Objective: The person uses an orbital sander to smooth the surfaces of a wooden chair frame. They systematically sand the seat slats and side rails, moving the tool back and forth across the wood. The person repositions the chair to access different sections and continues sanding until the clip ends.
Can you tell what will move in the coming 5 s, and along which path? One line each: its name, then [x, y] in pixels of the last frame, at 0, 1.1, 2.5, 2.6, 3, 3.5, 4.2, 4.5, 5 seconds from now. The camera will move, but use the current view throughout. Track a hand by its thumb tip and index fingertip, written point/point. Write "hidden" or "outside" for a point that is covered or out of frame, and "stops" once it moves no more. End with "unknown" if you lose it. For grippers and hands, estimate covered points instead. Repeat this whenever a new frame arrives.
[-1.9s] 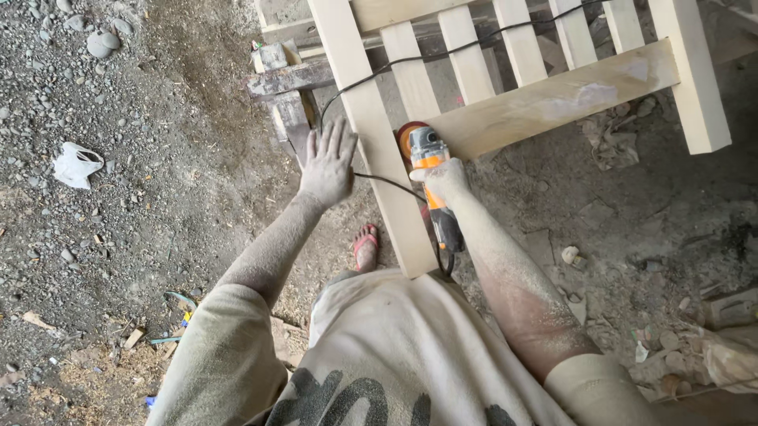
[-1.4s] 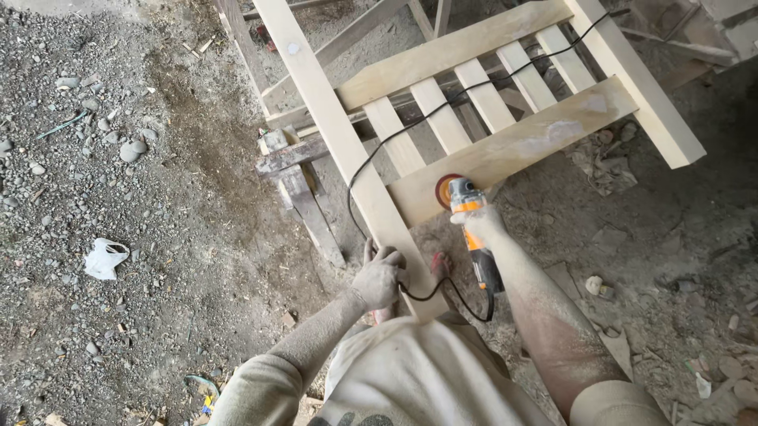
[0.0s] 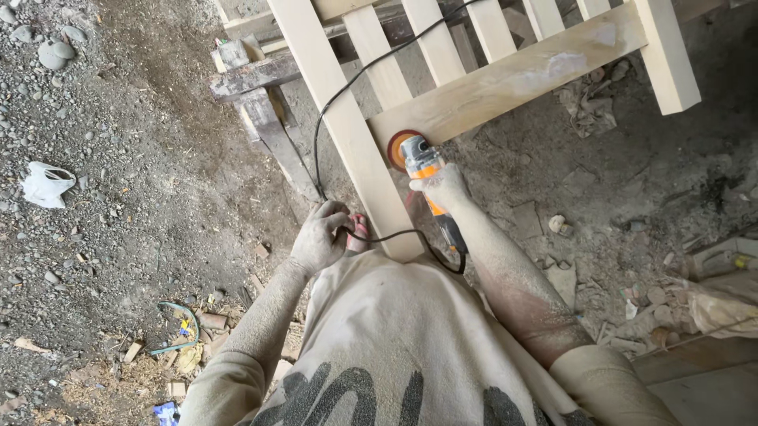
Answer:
orange and grey corded sander: [429, 183] [568, 100] [646, 51] [648, 54] [650, 47] [636, 45] [663, 29] [655, 32] [560, 80]
left hand: [341, 232]/[350, 229] [467, 195]/[467, 171] [555, 135]/[547, 121] [558, 135]/[552, 119] [564, 134]/[557, 116] [576, 120]/[572, 109] [534, 74]/[520, 49] [469, 90]/[460, 67] [439, 72]/[433, 76]
right hand: [413, 185]/[422, 175] [554, 102]/[560, 96] [636, 56]/[636, 52] [637, 59]/[639, 54] [640, 51]/[642, 45] [627, 52]/[630, 44] [649, 35]/[651, 33] [642, 40]/[644, 36] [553, 96]/[559, 73]

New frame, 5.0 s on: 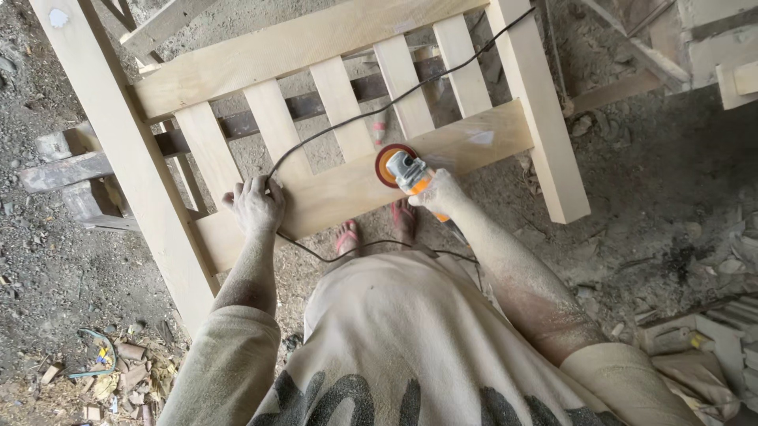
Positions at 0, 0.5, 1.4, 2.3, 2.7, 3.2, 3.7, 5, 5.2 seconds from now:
orange and grey corded sander: [422, 186] [509, 160] [516, 168] [478, 196] [455, 195] [474, 210] [510, 192] [507, 143] [507, 136]
left hand: [270, 179]/[267, 180] [269, 180]/[267, 183] [271, 180]/[267, 182] [269, 180]/[268, 183] [269, 179]/[267, 182] [273, 181]/[269, 182] [273, 182]/[271, 184] [505, 194]/[486, 139] [495, 186]/[490, 123]
right hand: [412, 202]/[423, 177] [488, 160]/[496, 154] [496, 171]/[504, 166] [463, 203]/[473, 187] [439, 199]/[448, 187] [456, 217]/[469, 201] [492, 191]/[502, 177] [492, 135]/[493, 143] [502, 125]/[495, 126]

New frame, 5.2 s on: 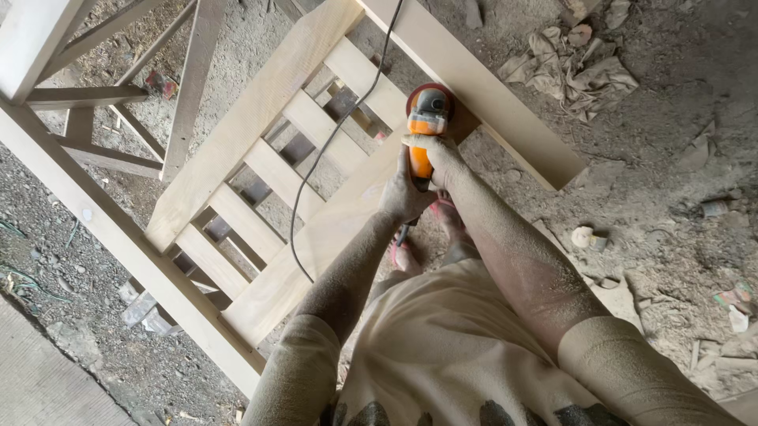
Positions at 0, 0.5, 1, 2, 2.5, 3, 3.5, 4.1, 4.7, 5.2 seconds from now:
orange and grey corded sander: [424, 138] [445, 164] [451, 166] [297, 232] outside [260, 389] [324, 282] [271, 333] [284, 325] [370, 235]
left hand: [434, 195]/[399, 136] [448, 221]/[421, 162] [445, 229]/[422, 168] [339, 271]/[277, 234] outside [307, 420]/[250, 391] [378, 327]/[317, 310] [315, 353]/[271, 356] [328, 342]/[290, 346] [423, 266]/[371, 263]
right hand: [409, 134]/[414, 131] [430, 161]/[433, 158] [435, 167]/[438, 162] [358, 272]/[346, 275] [543, 242]/[562, 240] [692, 347]/[677, 314] [331, 290]/[331, 278] [279, 347]/[279, 345] [290, 341]/[288, 337] [379, 255]/[375, 254]

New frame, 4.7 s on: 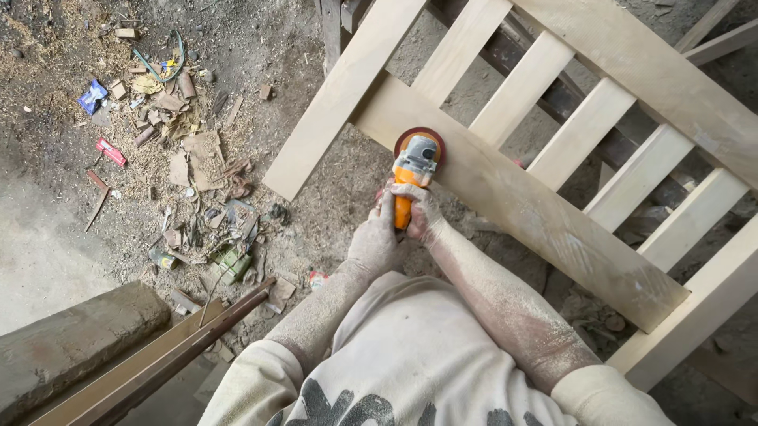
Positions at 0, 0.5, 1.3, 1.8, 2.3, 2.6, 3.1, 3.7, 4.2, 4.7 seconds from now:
orange and grey corded sander: [410, 178] [536, 262] [572, 258] [421, 152] [453, 182] [560, 246] [637, 299] [456, 163] [395, 121] [492, 217]
left hand: [404, 235]/[382, 187] [514, 321]/[506, 268] [532, 305]/[546, 254] [416, 217]/[394, 163] [448, 243]/[427, 194] [529, 305]/[530, 247] [583, 330]/[613, 287] [439, 226]/[428, 169] [392, 188]/[370, 130] [474, 272]/[460, 219]
right hand: [395, 191]/[392, 182] [516, 275]/[509, 265] [561, 263]/[552, 253] [408, 165]/[402, 160] [437, 195]/[432, 190] [542, 254]/[536, 244] [630, 301]/[621, 289] [443, 172]/[437, 167] [381, 131]/[376, 127] [476, 226]/[470, 219]

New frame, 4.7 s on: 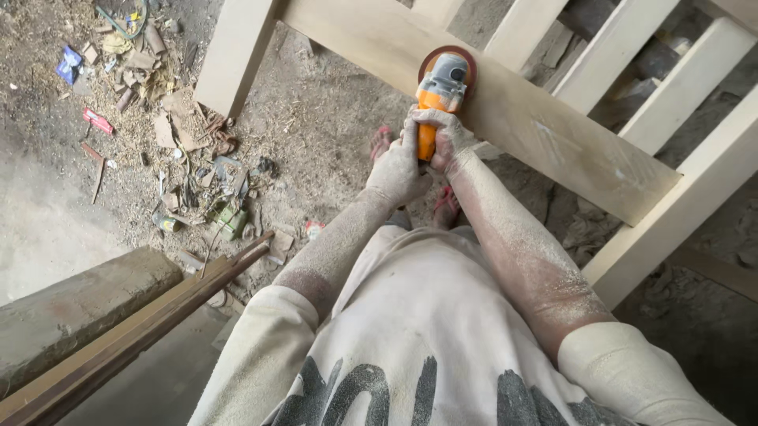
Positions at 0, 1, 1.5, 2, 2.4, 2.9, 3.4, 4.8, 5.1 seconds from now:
orange and grey corded sander: [436, 104] [472, 143] [306, 48] [446, 128] [566, 180] [354, 51] [340, 51] [421, 118] [540, 176]
left hand: [424, 172]/[402, 112] [451, 202]/[443, 148] [321, 124]/[283, 67] [428, 200]/[421, 140] [524, 213]/[546, 169] [351, 127]/[332, 64] [343, 131]/[318, 68] [410, 188]/[393, 126] [493, 229]/[505, 171]
right hand: [417, 115]/[413, 110] [457, 156]/[455, 148] [295, 68]/[294, 65] [432, 140]/[428, 133] [559, 178]/[545, 169] [342, 60]/[339, 58] [327, 65]/[325, 61] [406, 128]/[405, 119] [523, 179]/[520, 171]

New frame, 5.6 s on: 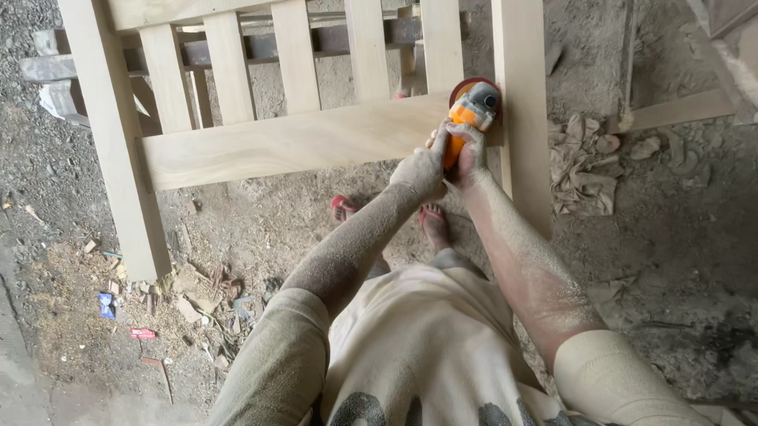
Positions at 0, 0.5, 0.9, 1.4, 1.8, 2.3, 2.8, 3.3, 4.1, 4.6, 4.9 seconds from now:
orange and grey corded sander: [464, 122] [471, 168] [442, 155] [444, 155] [411, 141] [441, 132] [439, 132] [432, 131] [364, 147] [455, 124] [360, 149]
left hand: [437, 186]/[437, 120] [441, 231]/[441, 170] [420, 215]/[414, 158] [418, 214]/[415, 158] [400, 205]/[385, 147] [422, 196]/[415, 133] [422, 197]/[414, 136] [420, 195]/[407, 136] [374, 212]/[339, 157] [438, 187]/[429, 125] [378, 209]/[337, 162]
right hand: [451, 127]/[445, 123] [455, 179]/[449, 172] [431, 165]/[425, 157] [430, 166]/[423, 157] [410, 154]/[402, 146] [433, 142]/[422, 138] [430, 145]/[421, 139] [423, 144]/[413, 139] [353, 161]/[346, 156] [443, 135]/[435, 129] [351, 163]/[344, 159]

